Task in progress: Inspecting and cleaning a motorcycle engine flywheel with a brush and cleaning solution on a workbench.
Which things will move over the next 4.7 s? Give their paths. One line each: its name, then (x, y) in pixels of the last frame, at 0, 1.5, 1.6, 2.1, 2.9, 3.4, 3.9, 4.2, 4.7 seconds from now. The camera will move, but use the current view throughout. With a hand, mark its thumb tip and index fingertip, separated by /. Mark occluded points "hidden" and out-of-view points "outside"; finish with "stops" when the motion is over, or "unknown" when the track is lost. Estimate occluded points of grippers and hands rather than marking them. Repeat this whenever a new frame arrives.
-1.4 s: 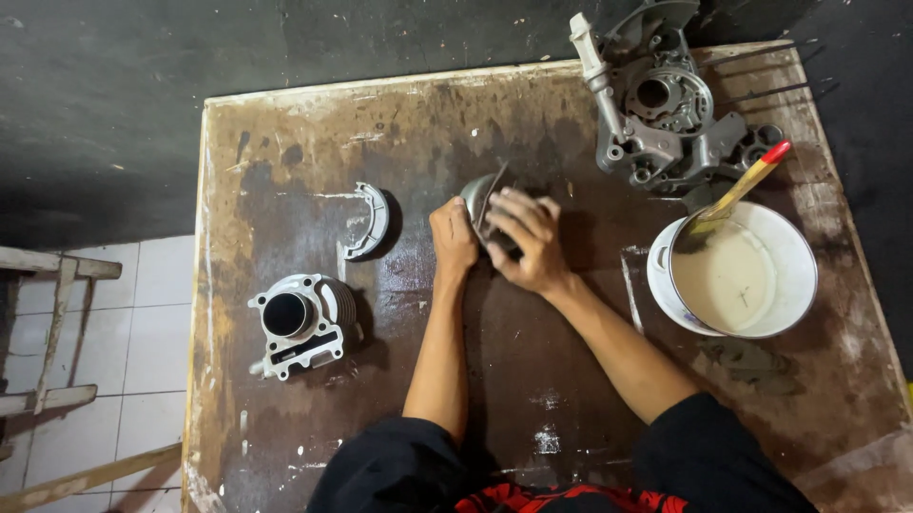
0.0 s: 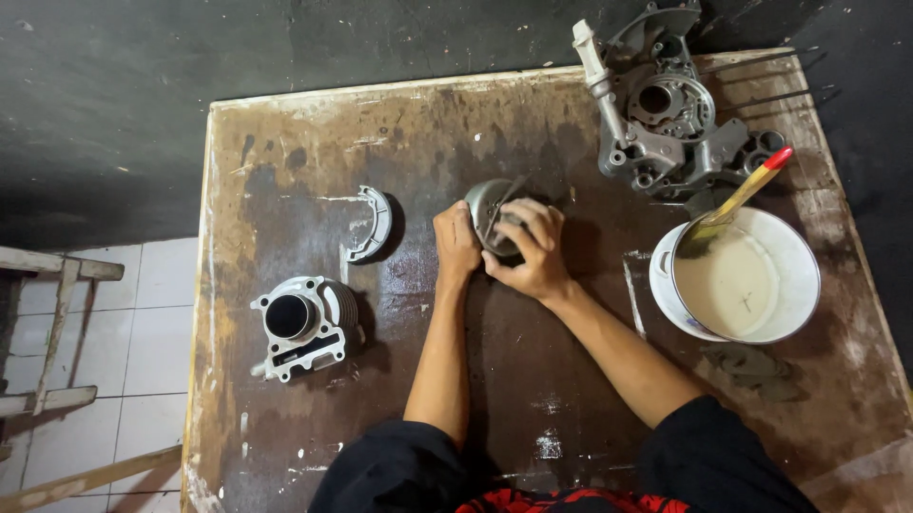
right hand: (487, 253)/(498, 226) (484, 246)/(502, 201) (484, 250)/(495, 223) (484, 249)/(500, 204) (485, 250)/(494, 231) (484, 248)/(499, 203) (486, 251)/(502, 218) (486, 250)/(503, 212) (486, 251)/(507, 210)

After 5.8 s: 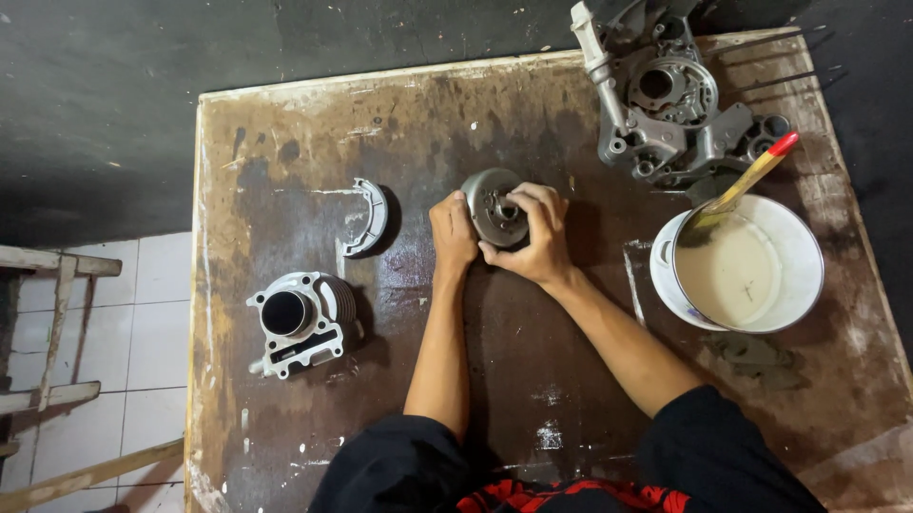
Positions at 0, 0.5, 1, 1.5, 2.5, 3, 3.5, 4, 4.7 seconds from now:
right hand: (487, 240)/(510, 198) (484, 241)/(501, 199) (484, 240)/(516, 191) (485, 244)/(499, 200) (486, 246)/(495, 215) (484, 242)/(509, 193) (483, 242)/(507, 191) (485, 242)/(507, 193) (487, 239)/(497, 198)

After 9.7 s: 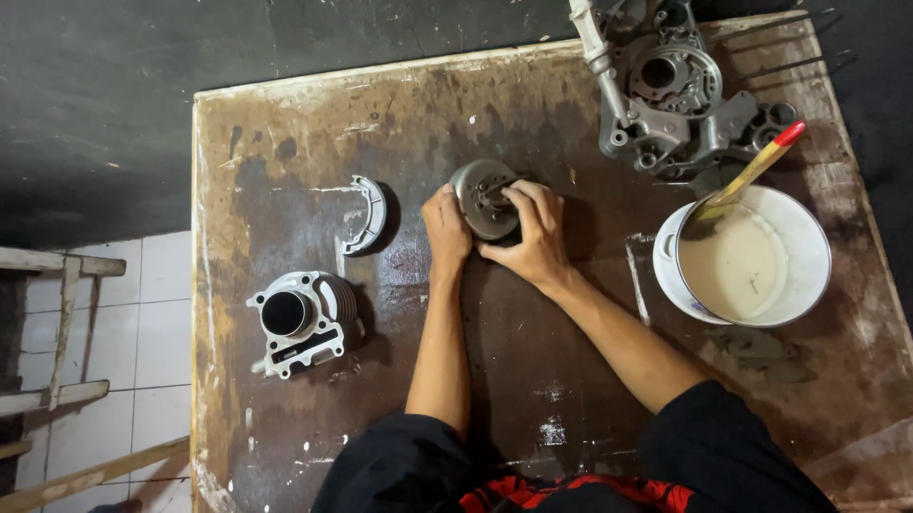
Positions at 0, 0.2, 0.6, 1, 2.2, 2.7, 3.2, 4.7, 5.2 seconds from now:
right hand: (485, 243)/(506, 192) (486, 239)/(508, 200) (486, 239)/(509, 194) (485, 243)/(507, 189) (488, 243)/(507, 204) (486, 240)/(508, 195) (490, 239)/(504, 209) (483, 245)/(487, 210) (495, 220)/(507, 188)

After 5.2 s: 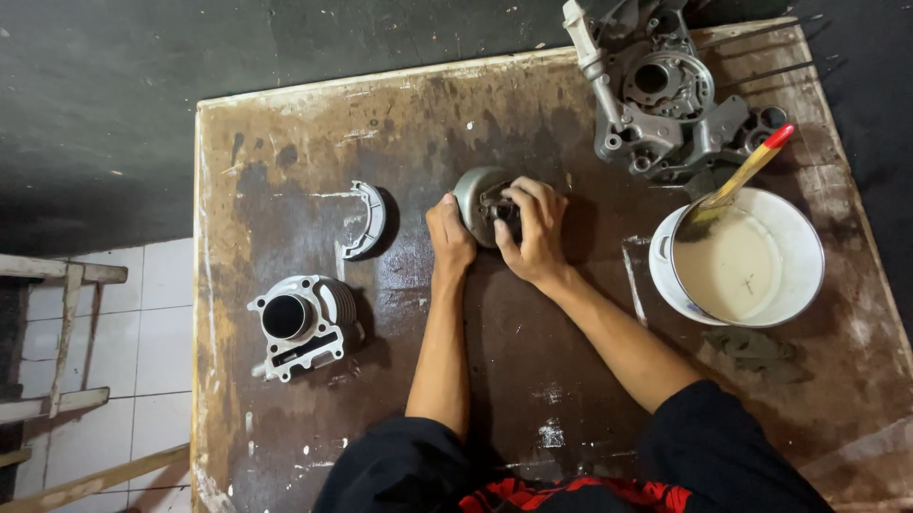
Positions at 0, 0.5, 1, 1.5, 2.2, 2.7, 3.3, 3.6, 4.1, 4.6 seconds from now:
right hand: (494, 222)/(506, 191) (490, 241)/(498, 203) (490, 224)/(510, 190) (483, 237)/(511, 195) (489, 231)/(510, 194) (487, 242)/(500, 199) (492, 233)/(506, 199) (494, 224)/(511, 195) (497, 239)/(504, 200) (495, 229)/(506, 198)

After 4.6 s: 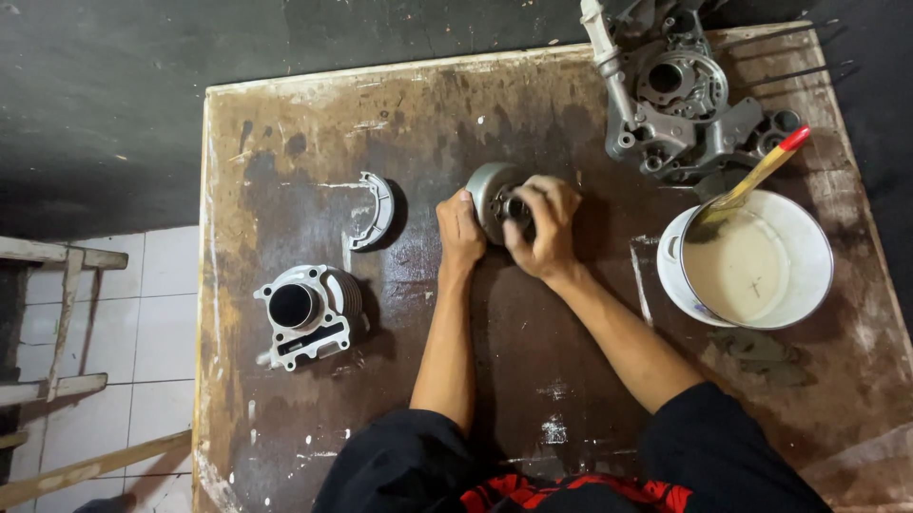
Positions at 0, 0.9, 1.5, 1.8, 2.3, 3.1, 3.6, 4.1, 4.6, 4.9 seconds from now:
right hand: (505, 222)/(517, 191) (507, 219)/(516, 189) (499, 225)/(509, 188) (507, 214)/(516, 184) (500, 233)/(513, 194) (499, 221)/(511, 190) (498, 221)/(517, 180) (501, 225)/(511, 194) (496, 228)/(499, 213) (500, 222)/(503, 212)

